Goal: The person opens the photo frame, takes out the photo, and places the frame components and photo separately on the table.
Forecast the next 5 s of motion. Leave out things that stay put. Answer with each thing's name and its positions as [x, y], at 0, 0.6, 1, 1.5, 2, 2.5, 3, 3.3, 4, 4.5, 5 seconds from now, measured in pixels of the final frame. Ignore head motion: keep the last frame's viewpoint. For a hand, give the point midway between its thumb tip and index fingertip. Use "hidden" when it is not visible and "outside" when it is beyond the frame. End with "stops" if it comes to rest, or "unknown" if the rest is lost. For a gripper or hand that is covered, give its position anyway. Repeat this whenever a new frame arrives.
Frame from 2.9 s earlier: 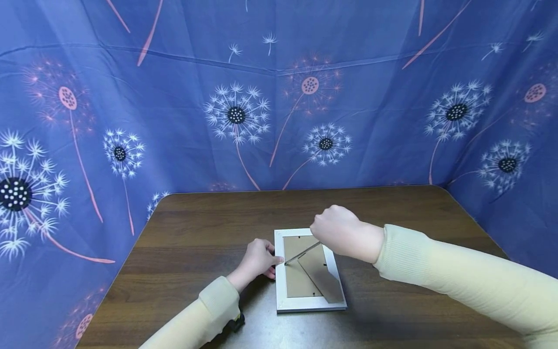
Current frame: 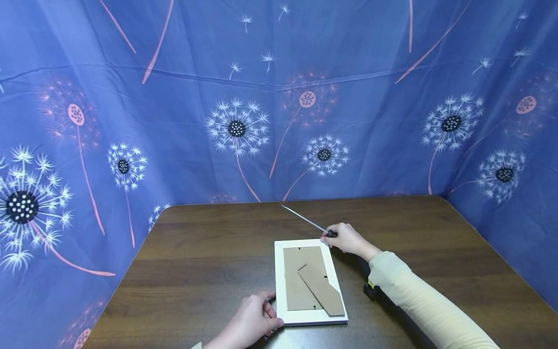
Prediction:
black-handled screwdriver: [314, 225] [313, 224] [314, 224] [315, 225] [317, 226] [320, 227] [325, 229] [328, 230] [334, 234] [339, 238] [343, 240]
left hand: [285, 313] [285, 312] [286, 316] [285, 315] [283, 314] [282, 312] [282, 312] [280, 311] [276, 309] [274, 305] [273, 300]
right hand: [328, 242] [328, 243] [328, 243] [329, 243] [331, 244] [335, 246] [339, 248] [341, 249] [347, 255] [351, 258] [354, 260]

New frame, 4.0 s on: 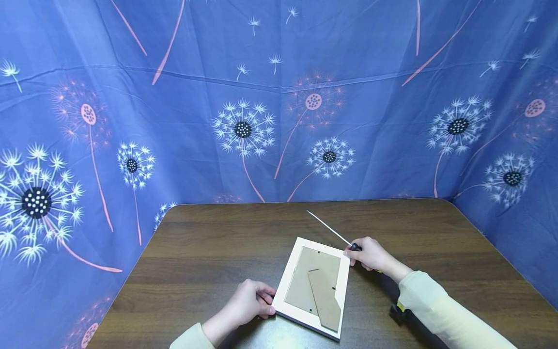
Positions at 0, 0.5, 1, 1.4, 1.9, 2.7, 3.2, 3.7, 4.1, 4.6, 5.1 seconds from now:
black-handled screwdriver: [338, 236] [343, 239] [347, 241] [349, 243] [351, 245] [355, 253] [357, 256] [357, 261] [357, 264] [357, 268] [356, 270]
left hand: [280, 309] [278, 305] [277, 299] [277, 296] [276, 291] [275, 282] [276, 276] [276, 273] [277, 269] [278, 265] [279, 261]
right hand: [352, 256] [355, 260] [359, 262] [361, 263] [363, 268] [367, 277] [369, 280] [370, 284] [371, 289] [372, 294] [371, 298]

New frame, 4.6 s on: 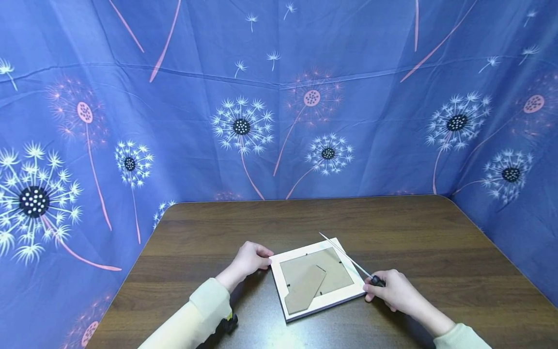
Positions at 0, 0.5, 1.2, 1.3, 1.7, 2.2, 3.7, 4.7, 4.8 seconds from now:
black-handled screwdriver: [356, 265] [355, 267] [353, 271] [353, 271] [352, 274] [351, 275] [334, 263] [328, 267] [327, 267]
left hand: [277, 262] [278, 259] [280, 254] [280, 253] [281, 251] [281, 250] [283, 272] stops
right hand: [370, 290] [369, 294] [369, 301] [369, 301] [369, 304] [369, 306] [365, 266] [360, 267] [361, 268]

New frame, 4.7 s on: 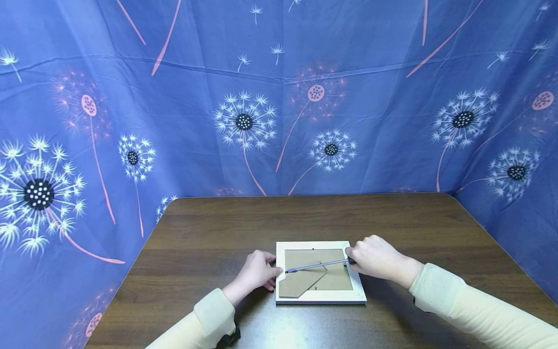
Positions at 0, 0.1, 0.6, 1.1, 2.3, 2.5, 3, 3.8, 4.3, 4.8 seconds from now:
black-handled screwdriver: [330, 264] [329, 264] [329, 264] [330, 267] [328, 266] [327, 264] [323, 261] [311, 256] [305, 255] [297, 257]
right hand: [362, 265] [362, 265] [362, 265] [362, 268] [360, 268] [359, 265] [354, 257] [335, 241] [322, 238] [307, 237]

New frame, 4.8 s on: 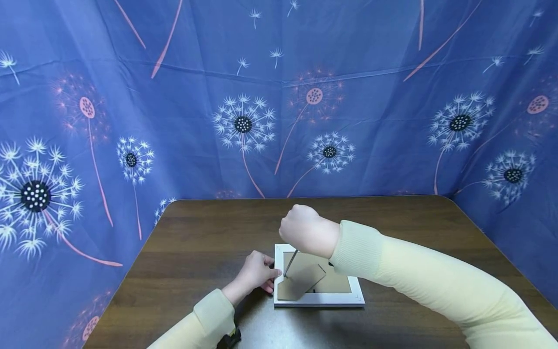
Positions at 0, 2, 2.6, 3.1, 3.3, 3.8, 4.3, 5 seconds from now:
black-handled screwdriver: [294, 256] hidden [298, 257] [319, 259] [322, 263] [328, 271] [331, 273] [330, 252]
left hand: [285, 271] [282, 276] [284, 270] [285, 271] [284, 270] [283, 271] [283, 273] [283, 288]

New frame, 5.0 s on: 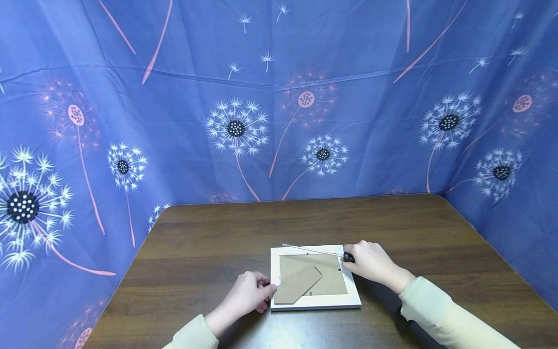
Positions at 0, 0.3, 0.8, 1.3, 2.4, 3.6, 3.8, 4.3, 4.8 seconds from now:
black-handled screwdriver: [325, 253] [327, 241] [329, 231] [326, 230] [327, 230] [331, 231] [331, 231] [333, 233] [336, 235]
left hand: [279, 291] [277, 297] [280, 303] [280, 304] [280, 305] [277, 300] [276, 299] [276, 298] [274, 295]
right hand: [354, 264] [351, 254] [348, 245] [342, 245] [343, 247] [346, 249] [347, 250] [350, 252] [353, 255]

